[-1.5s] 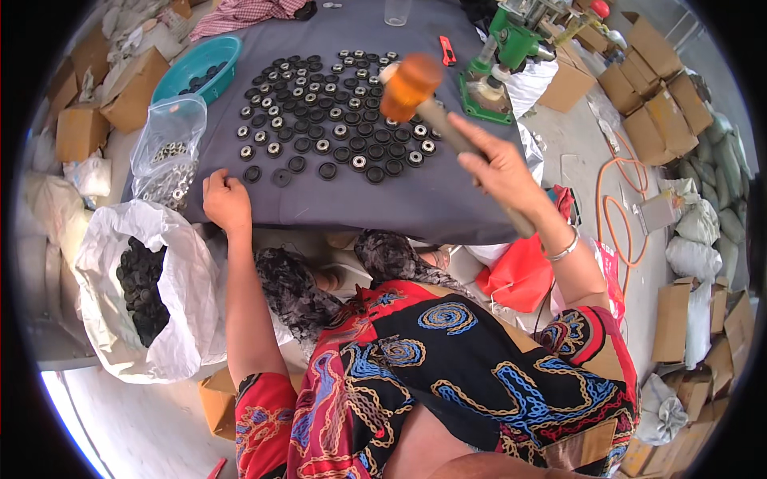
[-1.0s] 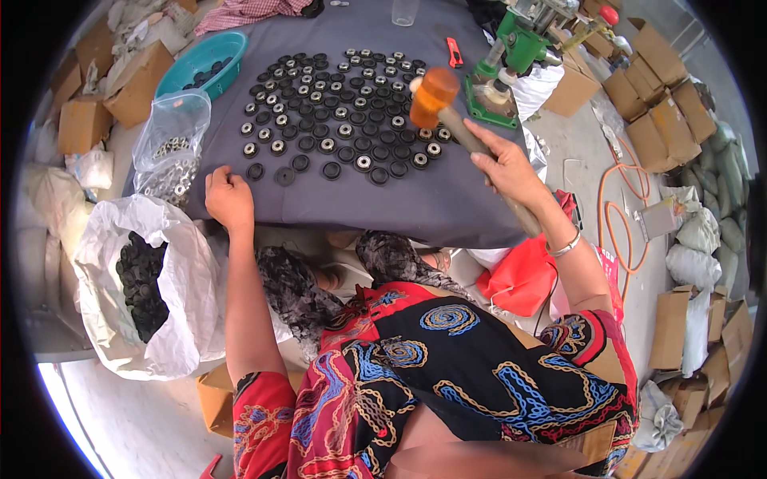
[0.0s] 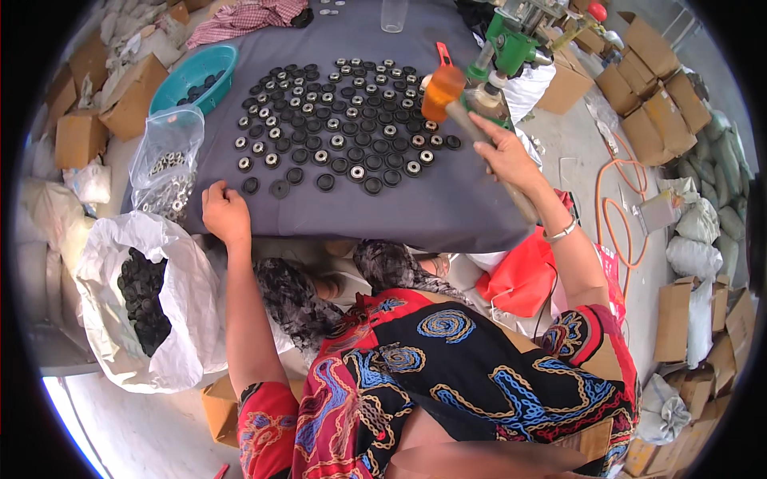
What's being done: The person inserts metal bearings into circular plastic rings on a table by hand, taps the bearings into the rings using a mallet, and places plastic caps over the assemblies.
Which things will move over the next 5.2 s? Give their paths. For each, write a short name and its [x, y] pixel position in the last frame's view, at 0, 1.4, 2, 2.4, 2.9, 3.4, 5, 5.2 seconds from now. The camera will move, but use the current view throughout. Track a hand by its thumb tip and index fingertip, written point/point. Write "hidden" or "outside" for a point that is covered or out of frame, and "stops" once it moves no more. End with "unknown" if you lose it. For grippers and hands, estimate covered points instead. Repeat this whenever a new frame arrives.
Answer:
orange-headed mallet: [471, 129] [463, 172] [348, 97] [363, 95] [330, 96] [331, 95] [277, 107] [295, 83]
right hand: [475, 145]/[469, 114] [483, 196]/[466, 159] [352, 100]/[338, 75] [369, 102]/[357, 76] [334, 98]/[318, 75] [338, 107]/[321, 82] [278, 115]/[263, 94] [291, 85]/[279, 64]

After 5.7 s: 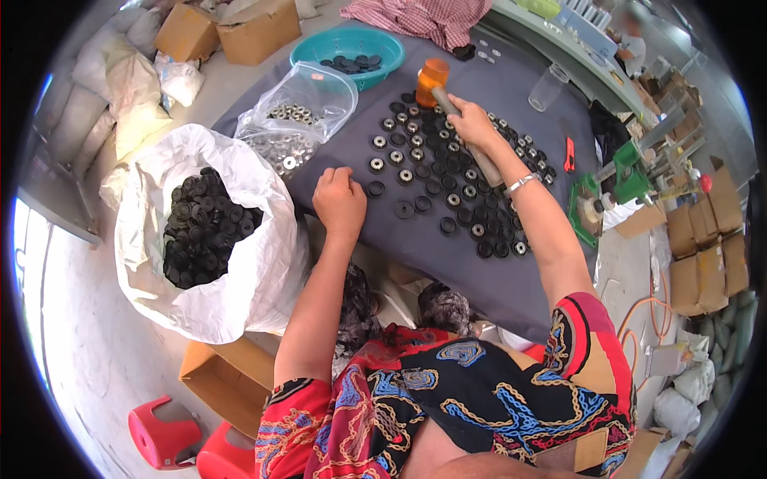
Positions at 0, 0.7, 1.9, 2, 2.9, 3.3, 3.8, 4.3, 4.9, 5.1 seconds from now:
orange-headed mallet: [454, 115] [431, 135] [422, 169] [419, 177] [466, 161] [459, 153] [492, 152] [542, 131] [465, 122] [481, 121]
right hand: [450, 113]/[448, 91] [438, 145]/[428, 111] [436, 185]/[421, 149] [430, 192]/[414, 157] [469, 174]/[462, 140] [464, 158]/[457, 127] [494, 166]/[491, 137] [536, 142]/[541, 118] [462, 129]/[459, 106] [478, 129]/[475, 104]

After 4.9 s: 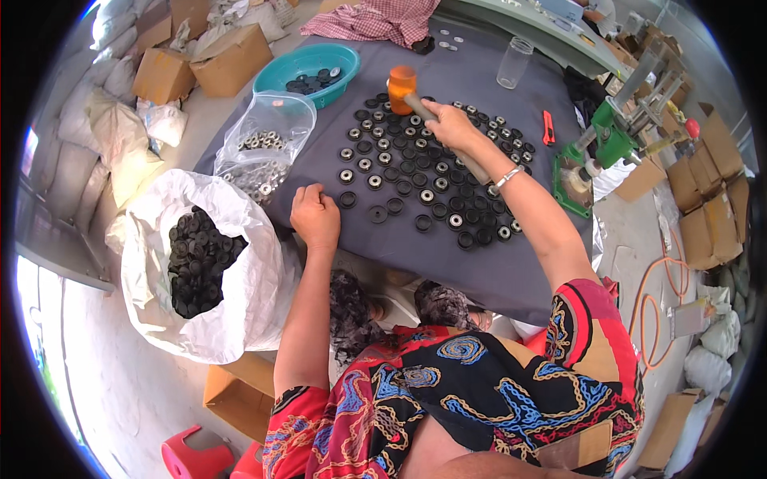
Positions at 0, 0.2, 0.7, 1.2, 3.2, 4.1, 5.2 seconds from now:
orange-headed mallet: [430, 119] [446, 114] [447, 128] [458, 113] [543, 123] stops
round black plastic cap: hidden hidden hidden hidden [547, 209] [529, 203] [534, 210]
right hand: [428, 125]/[423, 103] [444, 122]/[437, 98] [449, 134]/[441, 108] [455, 131]/[448, 105] [535, 214]/[541, 201] [522, 210]/[523, 195] [481, 260]/[485, 253]

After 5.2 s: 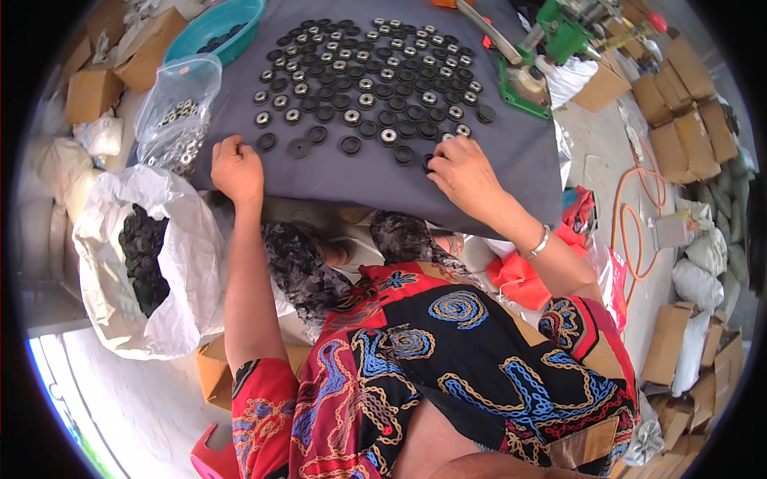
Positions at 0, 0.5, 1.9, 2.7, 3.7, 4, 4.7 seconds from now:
round black plastic cap: [430, 163] [454, 169] hidden [454, 150] hidden hidden hidden
round black plastic cap: [404, 156] [404, 156] [410, 158] [489, 168] hidden hidden [475, 139]
round black plastic cap: hidden hidden hidden [432, 131] [431, 132] [414, 139] [414, 162]
right hand: [436, 177]/[440, 169] [452, 178]/[447, 154] [406, 170]/[412, 153] [489, 179]/[489, 158] [434, 143]/[432, 122] [421, 150]/[419, 135] [414, 171]/[410, 151]

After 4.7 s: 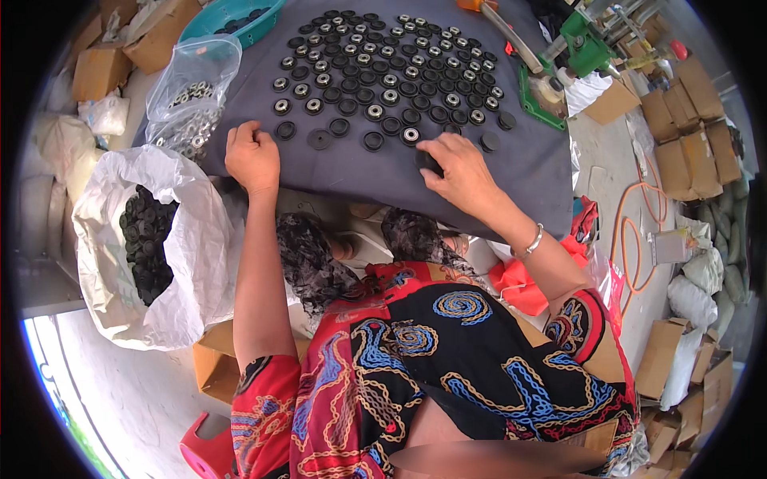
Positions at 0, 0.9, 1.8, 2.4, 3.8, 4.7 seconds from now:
round black plastic cap: [428, 162] [473, 154] stops
round black plastic cap: [373, 140] [373, 142] [399, 147] [415, 150] stops
right hand: [428, 171]/[425, 151] [377, 157]/[373, 133] [387, 134]/[379, 113] [390, 135]/[383, 114] [399, 106]/[394, 85] [438, 123]/[442, 110]

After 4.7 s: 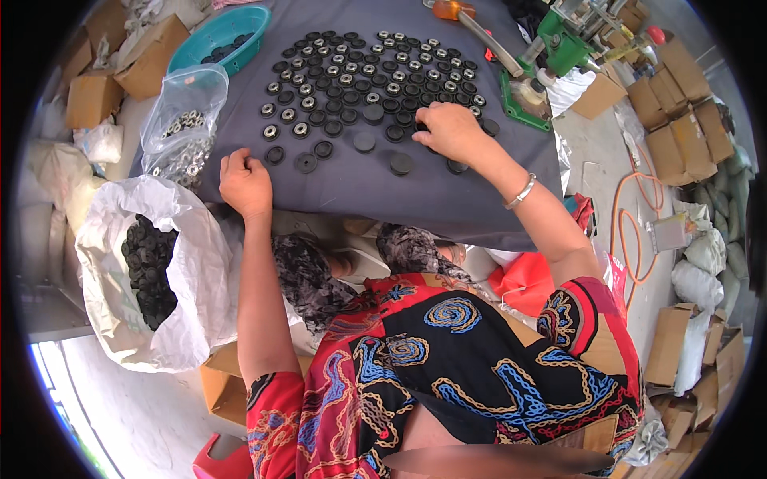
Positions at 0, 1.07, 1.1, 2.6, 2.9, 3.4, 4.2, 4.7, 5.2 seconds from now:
round black plastic cap: hidden hidden hidden [444, 123] [442, 124] [504, 148] [471, 125] [462, 130] hidden
right hand: [421, 137]/[425, 123] [430, 147]/[425, 129] [432, 146]/[426, 129] [442, 134]/[444, 120] [443, 132]/[446, 120] [504, 154]/[507, 145] [471, 133]/[467, 117] [460, 138]/[460, 124] [445, 150]/[446, 135]

